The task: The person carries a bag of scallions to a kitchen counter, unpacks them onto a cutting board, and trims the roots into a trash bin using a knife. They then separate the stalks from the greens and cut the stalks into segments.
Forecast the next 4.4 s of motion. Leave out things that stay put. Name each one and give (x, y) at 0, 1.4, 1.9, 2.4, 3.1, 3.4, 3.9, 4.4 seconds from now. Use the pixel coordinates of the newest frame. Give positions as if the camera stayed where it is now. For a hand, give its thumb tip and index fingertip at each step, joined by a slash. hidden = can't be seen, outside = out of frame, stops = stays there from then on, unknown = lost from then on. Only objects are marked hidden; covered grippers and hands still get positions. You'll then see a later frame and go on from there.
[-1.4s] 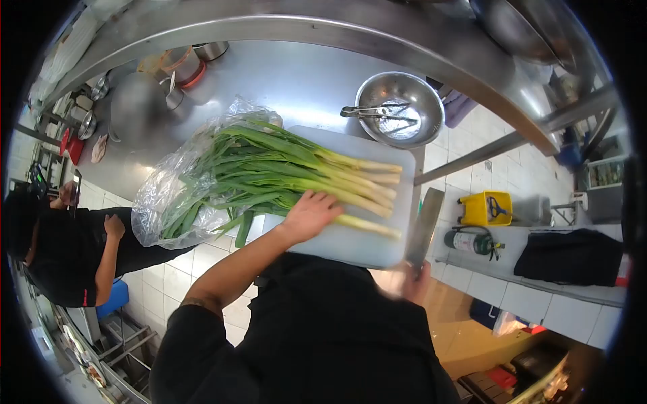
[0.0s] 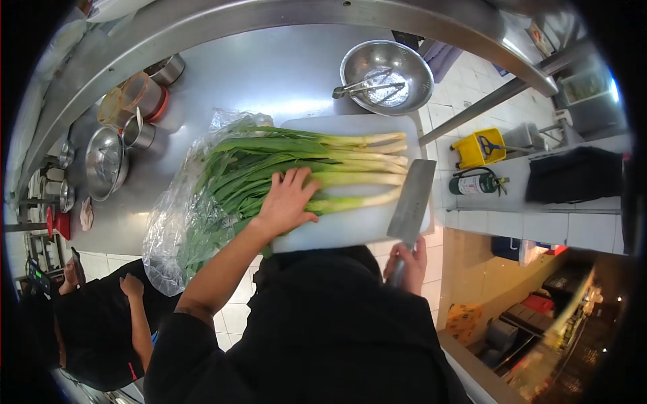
cleaver knife: (410, 204) (396, 197) (396, 195) (370, 183) (356, 173) (362, 183) (363, 188) (352, 160)
bunch of leafy scallions: (283, 172) (294, 188) (296, 189) (286, 200) (280, 197) stops
left hand: (315, 221)/(318, 181) (318, 161)/(322, 136) (340, 175)/(340, 143) (332, 214)/(338, 160) (332, 211)/(336, 169) (331, 209)/(335, 168) stops
right hand: (401, 244)/(406, 233) (395, 242)/(401, 224) (393, 242)/(401, 225) (377, 229)/(381, 214) (366, 217)/(373, 212) (371, 223)/(378, 219) (371, 235)/(382, 232) (360, 205)/(370, 202)

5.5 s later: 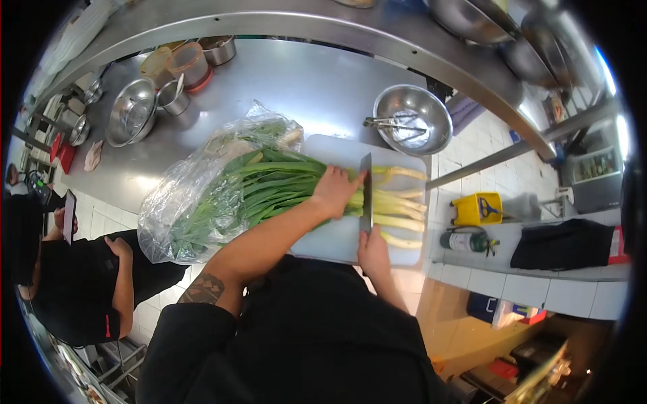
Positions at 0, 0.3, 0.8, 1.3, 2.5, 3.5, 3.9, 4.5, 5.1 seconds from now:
cleaver knife: (367, 195) (365, 195) (350, 191) (343, 183) (332, 179) stops
bunch of leafy scallions: (278, 187) (266, 181) (237, 166) (244, 179) (247, 184) (249, 193) (248, 195) (246, 187) (256, 180)
single thick scallion: (275, 139) (275, 139) hidden hidden (237, 127) (204, 176) (201, 177) (198, 169) (195, 183)
clear plastic bag: (192, 197) (192, 197) (192, 197) (192, 197) (192, 197) (189, 202) (204, 159) (189, 166) (194, 165)
left hand: (337, 210)/(361, 169) (330, 183)/(349, 155) (268, 132)/(273, 105) (299, 150)/(283, 112) (252, 137)/(251, 132) (212, 188)/(208, 182) (208, 193)/(207, 181) (208, 186)/(210, 174) (205, 195)/(205, 181)
right hand: (362, 232)/(369, 231) (361, 232)/(369, 232) (339, 236)/(355, 225) (330, 228)/(344, 213) (261, 180)/(256, 161) (261, 177)/(257, 144) (260, 178)/(255, 148) (258, 160)/(258, 134) (252, 113)/(252, 108)

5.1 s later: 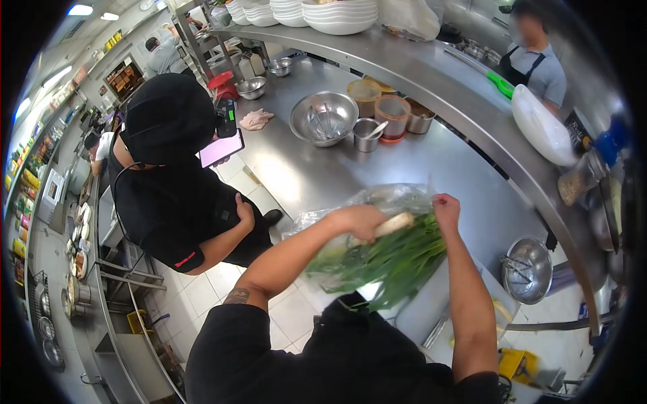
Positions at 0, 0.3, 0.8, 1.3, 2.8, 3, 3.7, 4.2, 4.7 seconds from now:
cleaver knife: (468, 291) (468, 291) (473, 310) (480, 343) (478, 371) (485, 373) (494, 377) (494, 357) (466, 319)
single thick scallion: (376, 230) (419, 219) (523, 282) (505, 320) (474, 345) (479, 348) (476, 335) (455, 288) (449, 286)
clear plastic bag: (364, 207) (371, 223) (356, 221) stops
left hand: (372, 242)/(375, 230) (419, 231)/(421, 216) (534, 309)/(548, 290) (513, 338)/(525, 326) (482, 360)/(489, 352) (485, 361)/(493, 351) (464, 333)/(473, 324) (428, 308)/(438, 283) (416, 293)/(425, 280)
right hand: (431, 199)/(432, 194) (435, 250)/(445, 235) (428, 338)/(446, 332) (450, 354)/(465, 341) (456, 385)/(456, 386) (462, 385)/(460, 387) (466, 393)/(465, 393) (463, 382)/(463, 381) (447, 358)/(452, 353)

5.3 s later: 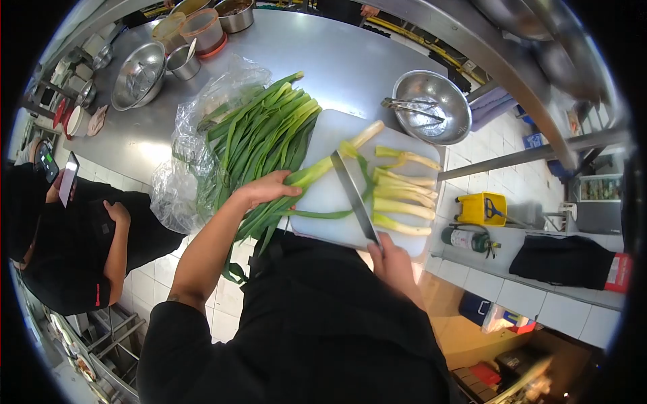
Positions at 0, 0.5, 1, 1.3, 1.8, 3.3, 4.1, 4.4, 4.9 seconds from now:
cleaver knife: (355, 198) (335, 183) (377, 168) (419, 190) (424, 201) (369, 190) (343, 207) (337, 214) (381, 195)
single thick scallion: (339, 155) (340, 160) (354, 153) (354, 153) (368, 165) (339, 164) (340, 176) stops
left hand: (302, 184)/(302, 187) (299, 186)/(294, 188) (276, 109)/(262, 102) (292, 106)/(274, 85) (358, 173)/(366, 161) (253, 149)/(256, 148) (292, 238)/(291, 234) (278, 239)/(278, 237) (236, 149)/(250, 138)
right hand: (371, 247)/(376, 237) (356, 226)/(359, 218) (380, 219)/(382, 218) (403, 237)/(402, 237) (406, 241)/(407, 242) (374, 235)/(380, 226) (374, 250)/(376, 240) (368, 248)/(374, 242) (382, 243)/(387, 237)

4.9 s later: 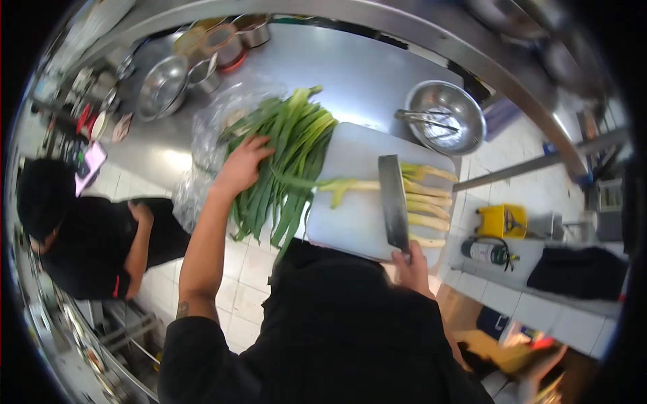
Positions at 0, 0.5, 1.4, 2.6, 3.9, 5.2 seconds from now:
cleaver knife: (393, 205) (442, 223) (425, 216) (359, 167) hidden (357, 174)
bunch of leafy scallions: (281, 162) (281, 162) (281, 162) (263, 153) (265, 160) (265, 160)
single thick scallion: (352, 186) (376, 182) hidden hidden hidden hidden
clear plastic bag: (207, 157) (207, 157) (211, 150) (205, 154) (123, 169) (445, 217)
left hand: (255, 160)/(268, 149) (358, 187)/(362, 174) (260, 119)/(259, 116) (282, 159)/(277, 149) (249, 87)/(258, 82) (377, 220)/(387, 202)
right hand: (394, 252)/(399, 247) (416, 261)/(420, 260) (411, 259)/(418, 255) (347, 214)/(357, 190) (301, 173)/(347, 113) (431, 260)/(442, 234)

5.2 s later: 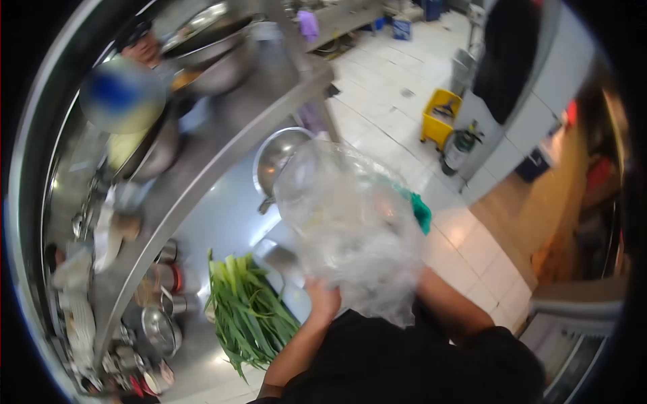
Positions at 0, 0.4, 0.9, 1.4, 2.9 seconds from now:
bunch of white scallion stalks: (337, 228) (337, 228) (337, 228) (340, 235) (349, 368)
clear plastic bag: (349, 227) (436, 193) (387, 209) hidden hidden
left hand: (325, 279)/(320, 261) (436, 238)/(423, 214) (418, 263)/(411, 250) (372, 254)/(377, 252) (353, 368)/(353, 353)
right hand: (359, 274)/(351, 245) (462, 202)/(454, 193) (396, 221)/(397, 215) (317, 224)/(309, 207) (356, 378)/(341, 366)

